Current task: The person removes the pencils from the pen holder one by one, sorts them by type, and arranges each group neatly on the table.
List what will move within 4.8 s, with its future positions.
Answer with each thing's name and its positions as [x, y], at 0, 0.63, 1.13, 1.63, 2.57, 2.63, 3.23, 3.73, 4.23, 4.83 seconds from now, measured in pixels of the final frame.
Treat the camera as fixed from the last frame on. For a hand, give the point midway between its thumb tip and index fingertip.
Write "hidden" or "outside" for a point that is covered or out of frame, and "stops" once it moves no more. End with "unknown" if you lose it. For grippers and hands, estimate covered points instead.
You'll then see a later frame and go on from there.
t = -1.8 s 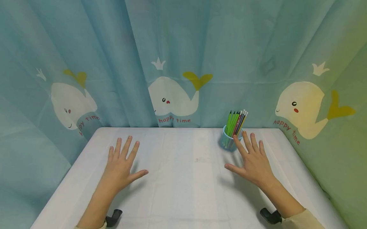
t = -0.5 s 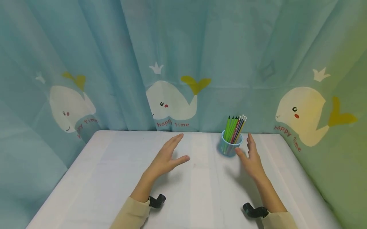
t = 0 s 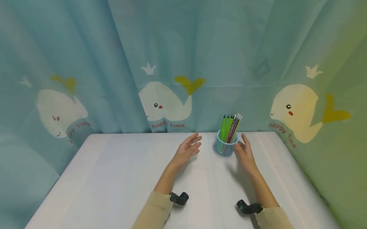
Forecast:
light blue pen holder: [226, 144] [223, 145] [213, 158] [199, 164] [192, 172] stops
yellow pencil with eraser: [236, 129] [235, 133] [224, 144] [207, 149] [198, 155] [197, 155] [200, 156] [204, 155] [220, 144] [216, 153]
red pencil with eraser: [232, 130] [230, 133] [219, 145] [202, 151] [192, 158] stops
left hand: [198, 139] [217, 145] [205, 160] [192, 160] [187, 167] stops
right hand: [240, 139] [232, 144] [220, 155] [204, 161] [194, 165] [194, 164] [199, 157] [205, 153] [222, 140] [215, 147]

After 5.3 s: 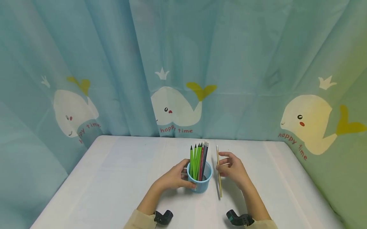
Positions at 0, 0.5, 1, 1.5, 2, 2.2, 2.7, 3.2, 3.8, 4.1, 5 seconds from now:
yellow pencil with eraser: [219, 172] [218, 178] [215, 179] stops
dark blue pencil with eraser: hidden hidden hidden hidden [204, 159] [204, 159] [205, 160] [207, 161] [214, 155] [219, 152] [228, 153]
right hand: [218, 160] [216, 166] [213, 168] [214, 164] [208, 155] [205, 157] [205, 160] [206, 161] [215, 155] [219, 151] [227, 147]

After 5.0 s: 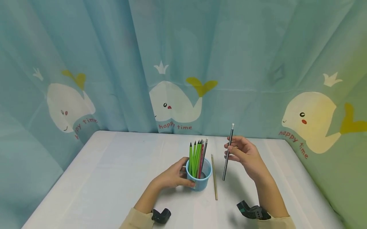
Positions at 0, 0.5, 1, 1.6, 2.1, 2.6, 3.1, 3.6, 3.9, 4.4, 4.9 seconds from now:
dark blue pencil with eraser: [228, 152] [227, 160] [226, 167] [223, 175] [222, 178] [219, 180] stops
right hand: [228, 145] [226, 149] [224, 153] [220, 162] [218, 166] [218, 166] [209, 156] [204, 159] [204, 160] [207, 160] [209, 159]

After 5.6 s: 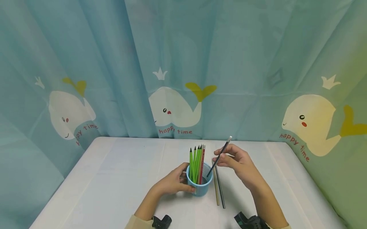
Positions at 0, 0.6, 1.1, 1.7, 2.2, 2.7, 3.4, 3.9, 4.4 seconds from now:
dark blue pencil with eraser: [219, 156] [228, 157] [229, 162] [227, 168] [227, 175] [227, 182] [222, 185] stops
right hand: [220, 157] [229, 151] [227, 151] [224, 154] [223, 160] [222, 166] [217, 164] [206, 159] [203, 163]

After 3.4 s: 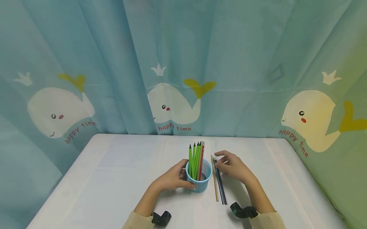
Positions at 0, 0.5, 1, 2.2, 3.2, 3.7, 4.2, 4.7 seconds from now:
red pencil with eraser: [201, 162] [201, 162] [202, 162] [211, 161] [219, 154] [225, 153] [228, 156] [229, 158]
right hand: [216, 161] [205, 156] [202, 160] [211, 160] [222, 149] [228, 144] stops

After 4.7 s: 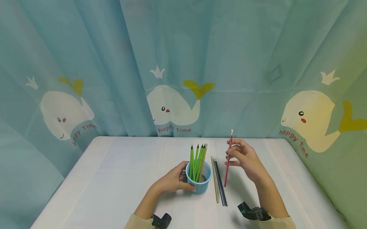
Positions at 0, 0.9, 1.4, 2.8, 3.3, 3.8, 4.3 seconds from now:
red pencil with eraser: [228, 158] [226, 169] [226, 174] [224, 182] stops
yellow pencil with eraser: [203, 163] [203, 163] [203, 163] [203, 163] [203, 163] [205, 164] [212, 157]
right hand: [228, 148] [224, 157] [222, 160] [216, 159] [206, 162] [206, 163] [215, 154]

